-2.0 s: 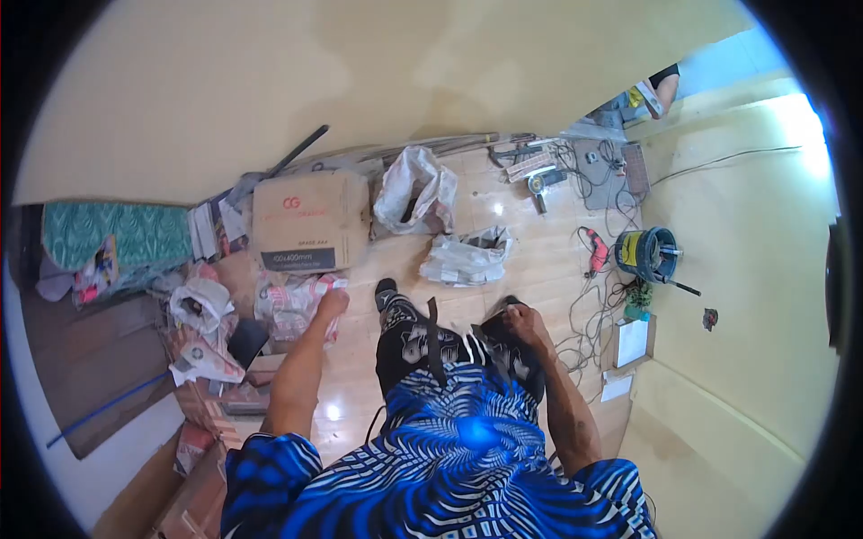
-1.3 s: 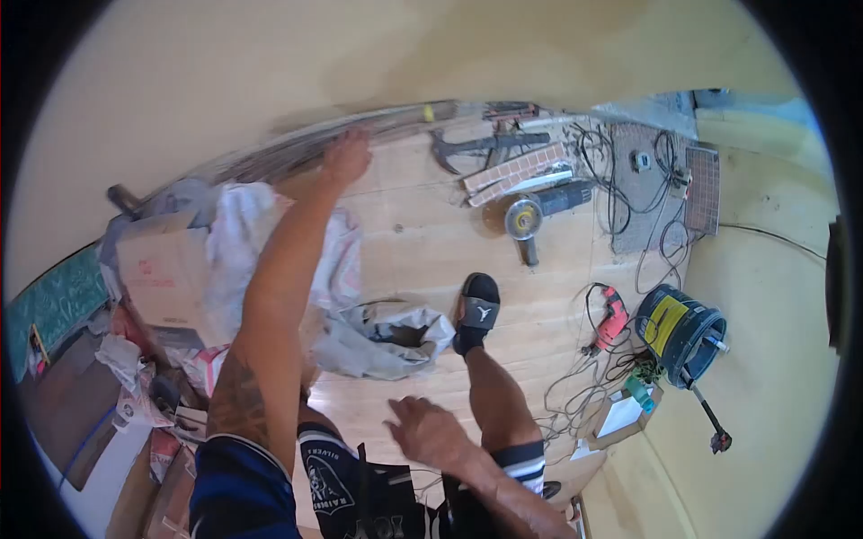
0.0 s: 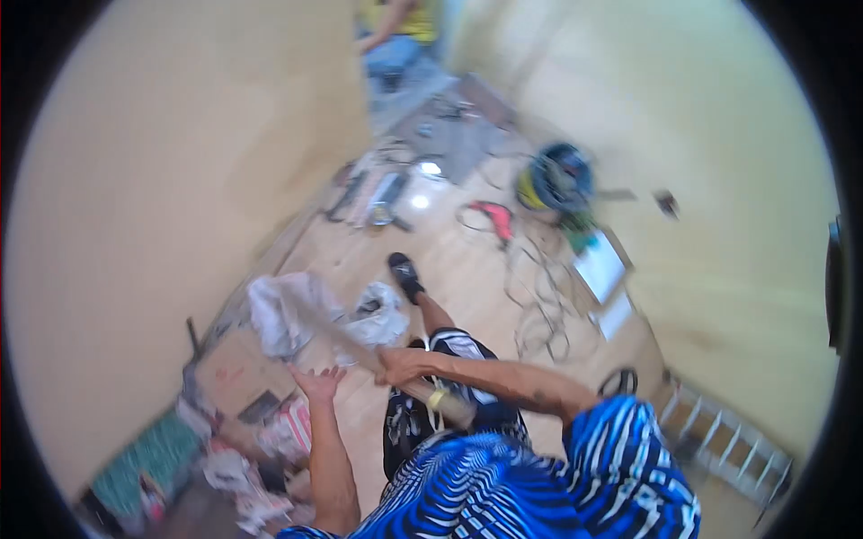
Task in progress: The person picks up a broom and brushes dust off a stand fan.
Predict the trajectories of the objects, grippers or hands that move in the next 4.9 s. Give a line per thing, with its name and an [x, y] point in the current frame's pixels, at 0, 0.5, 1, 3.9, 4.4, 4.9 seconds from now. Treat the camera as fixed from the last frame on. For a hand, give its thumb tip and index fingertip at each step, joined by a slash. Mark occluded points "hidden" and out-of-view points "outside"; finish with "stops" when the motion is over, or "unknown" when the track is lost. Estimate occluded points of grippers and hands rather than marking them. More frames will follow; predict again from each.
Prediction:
stick broom with yellow band: [367, 358] [481, 345] [624, 462] [637, 441] [641, 436] [632, 446]
left hand: [295, 364]/[315, 366] [456, 299]/[466, 306] [527, 348]/[516, 346] unknown
right hand: [379, 378]/[379, 356] [504, 394]/[510, 374] [609, 465]/[603, 468] [632, 442]/[625, 444] [635, 442]/[628, 444] [625, 446]/[617, 447]

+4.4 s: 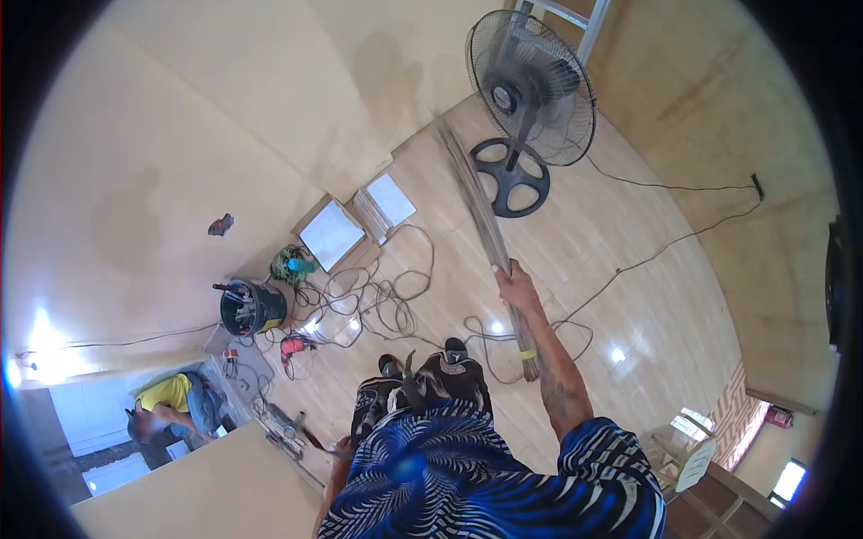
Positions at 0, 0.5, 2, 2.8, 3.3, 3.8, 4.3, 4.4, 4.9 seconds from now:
stick broom with yellow band: [495, 247] [520, 253] [476, 278] [508, 231] [458, 257] [520, 270] [542, 235] [530, 218] [496, 211]
right hand: [499, 266]/[506, 273] [510, 277]/[512, 286] [453, 280]/[470, 292] [488, 246]/[506, 255] [460, 274]/[479, 273] [520, 268]/[539, 278] [533, 231]/[532, 245] [515, 221]/[516, 234] [482, 221]/[480, 239]

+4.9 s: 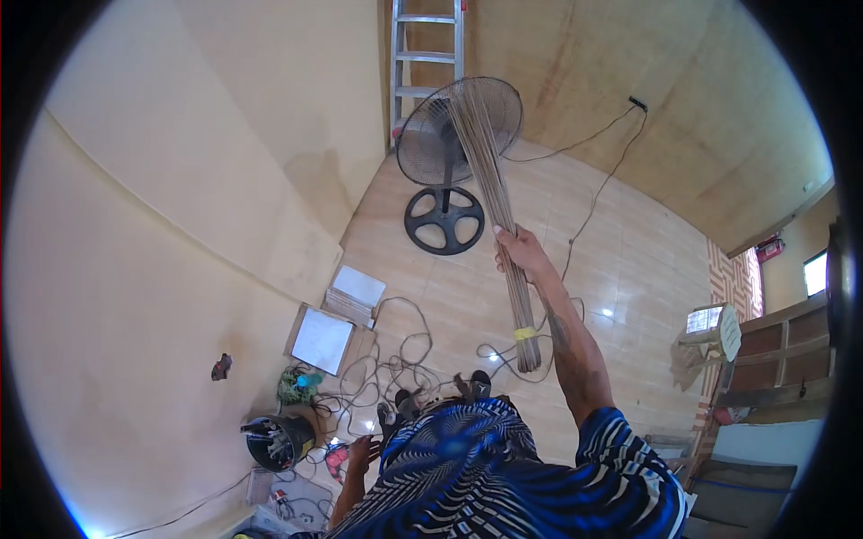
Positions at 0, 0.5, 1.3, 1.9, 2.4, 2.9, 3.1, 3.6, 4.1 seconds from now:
stick broom with yellow band: [503, 218] [530, 210] [530, 231] [545, 266] [527, 259] [513, 262] [519, 262] [472, 265] [431, 270]
left hand: [370, 435]/[373, 435] [374, 436]/[377, 434] [375, 431]/[377, 429] [384, 438]/[384, 435] [384, 444]/[382, 441] [374, 443]/[377, 440] [381, 459]/[380, 453] [356, 454]/[361, 453] [365, 481]/[367, 479]
right hand: [498, 230]/[500, 244] [519, 219]/[522, 228] [522, 243]/[523, 239] [534, 264]/[535, 270] [525, 277]/[532, 268] [514, 278]/[527, 266] [512, 283]/[525, 272] [471, 288]/[482, 272] [435, 281]/[444, 268]

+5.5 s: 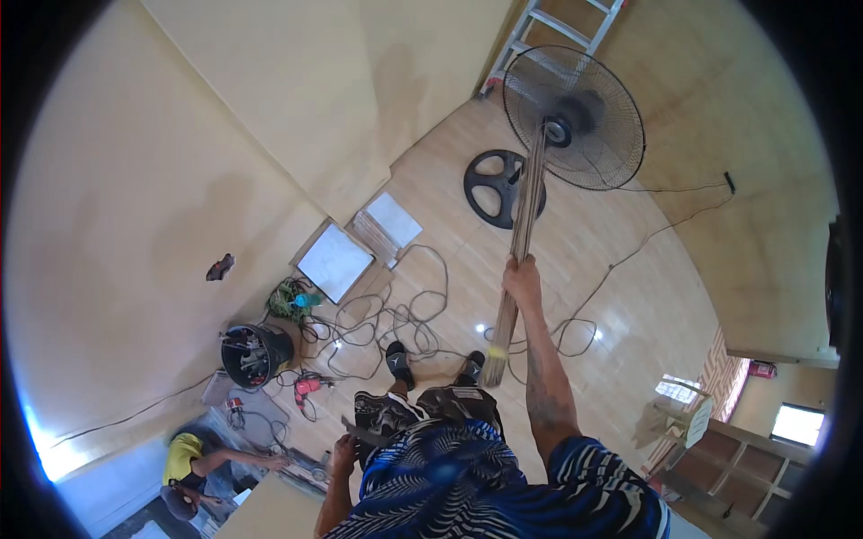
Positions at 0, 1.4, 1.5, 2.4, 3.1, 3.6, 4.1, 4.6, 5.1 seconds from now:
stick broom with yellow band: [520, 243] [519, 222] [517, 225] [515, 233] [515, 272] [535, 270] [545, 289] [559, 289] [536, 278]
left hand: [356, 436]/[361, 435] [351, 435]/[355, 434] [355, 437]/[360, 437] [357, 440]/[362, 439] [349, 436]/[353, 434] [351, 440]/[353, 437] [359, 441]/[359, 439] [353, 441]/[354, 437] [333, 436]/[335, 435]
right hand: [508, 257]/[517, 258] [510, 235]/[525, 226] [508, 232]/[523, 223] [513, 249]/[527, 241] [514, 286]/[526, 275] [527, 290]/[540, 284] [537, 303]/[547, 301] [550, 295]/[543, 299] [536, 280]/[525, 286]

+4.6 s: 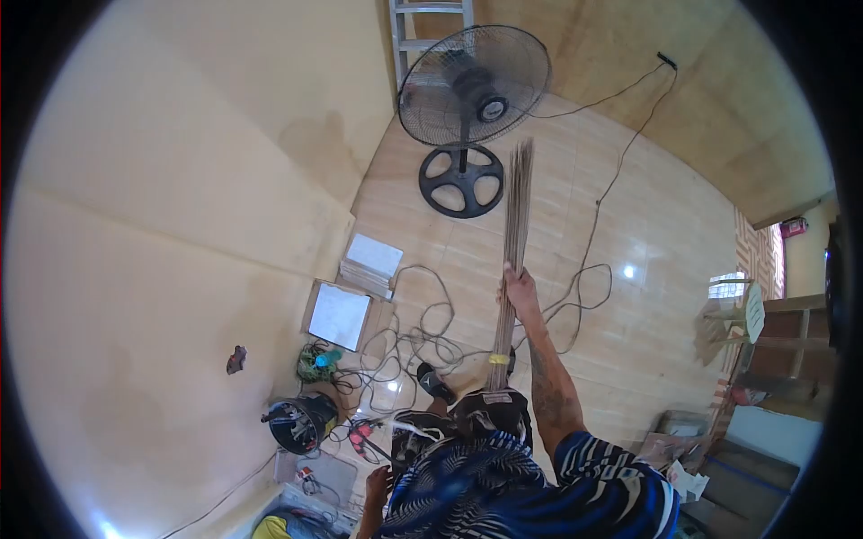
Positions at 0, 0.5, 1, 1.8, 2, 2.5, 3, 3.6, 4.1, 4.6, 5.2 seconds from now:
stick broom with yellow band: [514, 256] [490, 256] [512, 243] [580, 254] [546, 245] [567, 240] [535, 261] [536, 259] [528, 267] [586, 311] [718, 163]
left hand: [388, 469]/[390, 466] [370, 470]/[373, 469] [376, 470]/[379, 470] [438, 473]/[436, 470] [438, 466]/[437, 463] [432, 466]/[431, 465] [435, 461]/[436, 460] [435, 465]/[437, 463] [442, 466]/[443, 464] [456, 436]/[453, 433] [485, 340]/[487, 344]
right hand: [505, 267]/[504, 273] [491, 258]/[484, 268] [515, 248]/[503, 251] [574, 262]/[569, 274] [548, 257]/[545, 266] [559, 260]/[557, 270] [538, 272]/[541, 279] [538, 274]/[539, 282] [528, 279]/[533, 285] [597, 329]/[601, 321] [726, 183]/[726, 187]

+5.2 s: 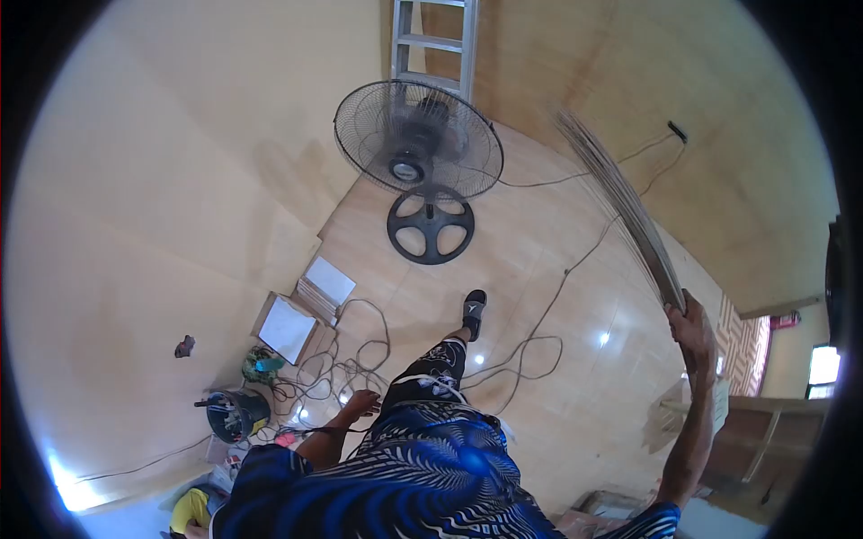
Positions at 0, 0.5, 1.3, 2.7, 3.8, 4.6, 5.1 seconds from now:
stick broom with yellow band: [667, 276] [619, 144] [557, 99] [561, 97] [566, 76] [536, 65] [523, 63]
left hand: [378, 395]/[381, 398] [441, 311]/[443, 316] [579, 270]/[579, 276] [571, 237]/[570, 241] [440, 113]/[436, 112] [431, 109]/[428, 112] [427, 107]/[423, 109]
right hand: [668, 304]/[671, 306] [636, 158]/[640, 159] [575, 98]/[566, 101] [581, 92]/[571, 93] [586, 70]/[577, 70] [551, 55]/[538, 57] [537, 54]/[524, 56]

